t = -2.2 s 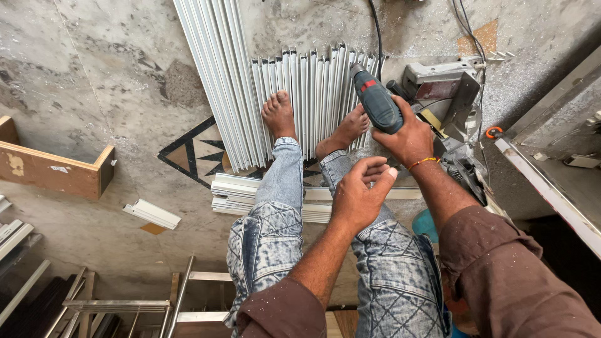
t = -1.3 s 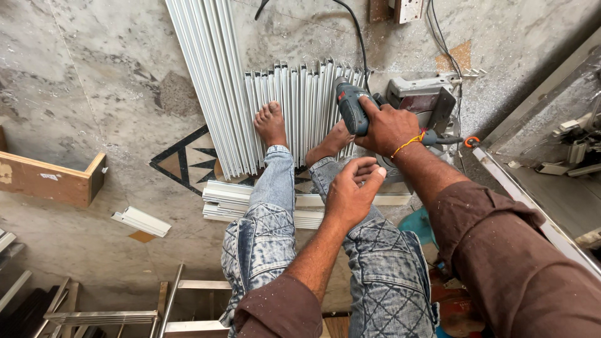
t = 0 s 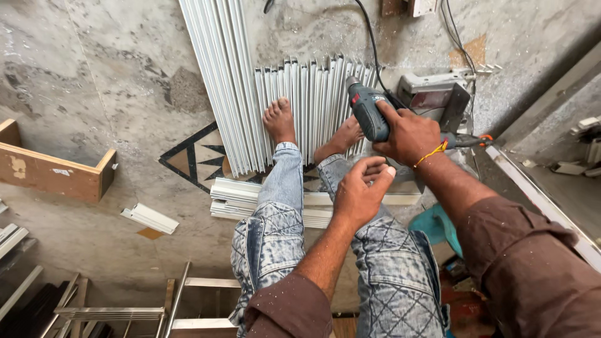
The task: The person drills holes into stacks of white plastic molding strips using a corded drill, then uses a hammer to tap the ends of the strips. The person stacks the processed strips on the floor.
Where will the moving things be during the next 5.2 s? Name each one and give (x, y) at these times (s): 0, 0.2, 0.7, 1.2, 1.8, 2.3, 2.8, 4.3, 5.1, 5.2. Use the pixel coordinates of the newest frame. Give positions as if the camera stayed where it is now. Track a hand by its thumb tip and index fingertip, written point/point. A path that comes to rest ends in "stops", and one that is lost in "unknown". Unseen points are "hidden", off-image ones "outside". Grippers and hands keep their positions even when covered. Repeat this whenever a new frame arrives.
grey corded electric drill: (369, 112) (366, 114) (364, 106) (364, 104) (363, 104) (354, 98) (355, 97) (357, 122) (344, 119) (344, 119)
right hand: (378, 148)/(381, 101) (372, 151)/(380, 105) (364, 142)/(377, 95) (365, 138)/(378, 94) (365, 137)/(378, 93) (357, 131)/(364, 85) (361, 133)/(363, 86) (363, 161)/(369, 112) (348, 159)/(358, 111) (348, 160)/(358, 112)

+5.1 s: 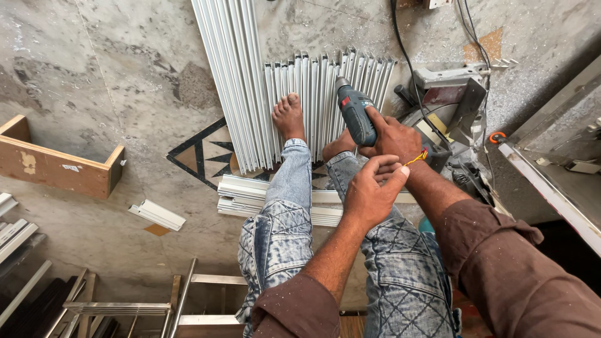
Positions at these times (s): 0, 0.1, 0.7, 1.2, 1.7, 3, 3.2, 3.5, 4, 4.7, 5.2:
grey corded electric drill: (356, 114) (356, 114) (352, 110) (351, 108) (353, 115) (341, 109) (340, 104) (339, 103) (405, 161) (447, 257) outside
left hand: (405, 173)/(396, 160) (405, 172)/(396, 160) (405, 167)/(395, 155) (404, 161)/(395, 150) (408, 165)/(400, 157) (399, 155)/(392, 148) (397, 155)/(391, 145) (385, 147)/(380, 139) (347, 231)/(341, 214) (299, 309)/(298, 288) (241, 311)/(238, 283)
right hand: (360, 155)/(370, 106) (360, 156)/(370, 107) (354, 150)/(366, 104) (355, 147)/(356, 100) (361, 158)/(364, 109) (332, 148)/(343, 99) (338, 144)/(347, 103) (343, 128)/(337, 94) (402, 200)/(424, 156) (434, 290)/(445, 258) outside

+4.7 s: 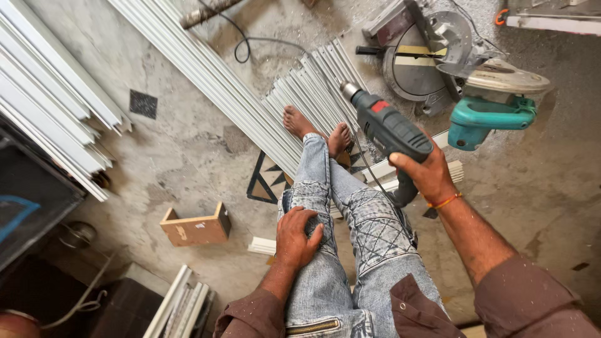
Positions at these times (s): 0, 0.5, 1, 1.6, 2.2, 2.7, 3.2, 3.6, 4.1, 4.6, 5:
grey corded electric drill: (393, 131) (448, 216) (404, 300) (413, 257) (395, 216) (355, 211) (363, 203) (366, 197) (363, 198) (337, 202) (320, 207)
black drill power cord: (324, 77) (324, 77) (294, 243) (270, 214) (341, 211) (328, 213) (338, 205) (344, 201) (342, 198) (321, 203) (299, 209)
left hand: (320, 226)/(314, 213) (272, 232)/(262, 214) (292, 256)/(309, 239) (272, 213)/(271, 200) (342, 258)/(336, 252) (331, 260)/(327, 253) (336, 251)/(333, 243) (341, 244)/(337, 237) (340, 242)/(335, 236) (323, 248)/(320, 239) (304, 252)/(303, 241)
right hand: (394, 159)/(399, 134) (448, 251)/(458, 216) outside/(394, 291) (422, 273)/(407, 256) (388, 230)/(399, 220) (349, 221)/(355, 215) (355, 213)/(360, 209) (358, 207)/(363, 203) (356, 207)/(359, 205) (330, 211)/(335, 210) (312, 216)/(322, 212)

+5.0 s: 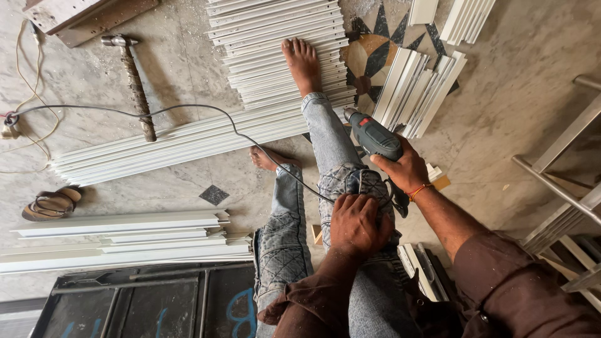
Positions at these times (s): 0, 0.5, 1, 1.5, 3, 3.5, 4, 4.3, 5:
grey corded electric drill: (376, 138) (376, 155) (376, 156) (363, 133) (239, 67) (237, 65) (242, 61) (241, 59) (236, 60)
black drill power cord: (319, 195) (318, 202) (316, 203) (287, 216) (280, 179) (277, 178) (276, 180) stops
left hand: (386, 216)/(376, 204) (379, 223)/(371, 209) (378, 224)/(369, 211) (346, 223)/(333, 217) (306, 156)/(319, 166) (301, 153)/(315, 164) (297, 154)/(312, 164) (296, 155)/(311, 165) (292, 155)/(308, 164)
right hand: (374, 158)/(387, 138) (373, 175)/(388, 156) (373, 177)/(391, 156) (367, 161)/(379, 122) (256, 84)/(240, 48) (255, 80)/(240, 45) (257, 77)/(247, 39) (257, 75)/(247, 37) (244, 72)/(248, 49)

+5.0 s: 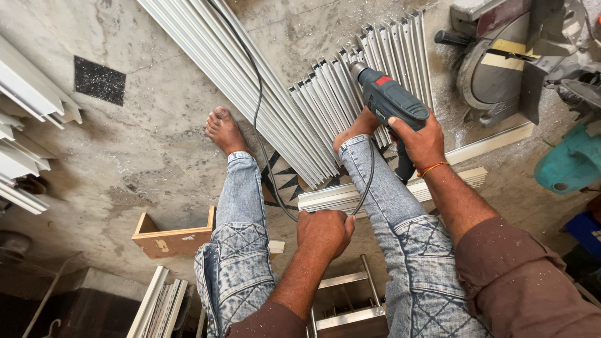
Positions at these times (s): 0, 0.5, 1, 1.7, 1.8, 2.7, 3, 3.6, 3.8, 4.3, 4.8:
grey corded electric drill: (392, 100) (369, 101) (371, 96) (373, 100) (366, 95) (370, 113) (369, 115) (368, 114) (361, 113) stops
left hand: (352, 218)/(341, 229) (363, 206)/(353, 217) (366, 203)/(357, 213) (367, 209)/(359, 217) (367, 212)/(359, 219) (359, 213)/(352, 221) (360, 213)/(351, 222) (359, 213)/(351, 221) (360, 209)/(351, 218) stops
right hand: (392, 120)/(404, 110) (379, 142)/(383, 88) (389, 138)/(380, 85) (386, 131)/(377, 89) (382, 127)/(373, 89) (378, 151)/(385, 103) (378, 152)/(384, 104) (375, 150)/(381, 102) (371, 153)/(373, 103) (375, 148)/(367, 101) (374, 148)/(366, 103)

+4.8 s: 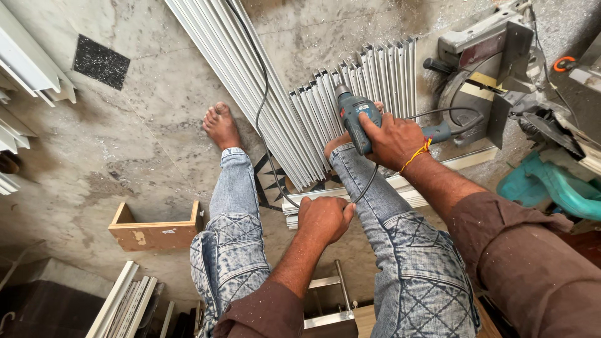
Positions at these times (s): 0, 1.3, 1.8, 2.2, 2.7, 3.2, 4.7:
grey corded electric drill: (359, 121) (356, 118) (360, 129) (353, 124) (348, 119) (348, 119) (343, 126)
right hand: (367, 156)/(364, 114) (367, 148)/(359, 110) (368, 167)/(370, 122) (359, 160)/(364, 115) (356, 154)/(359, 112) (356, 150)/(351, 109) (351, 159)/(346, 119)

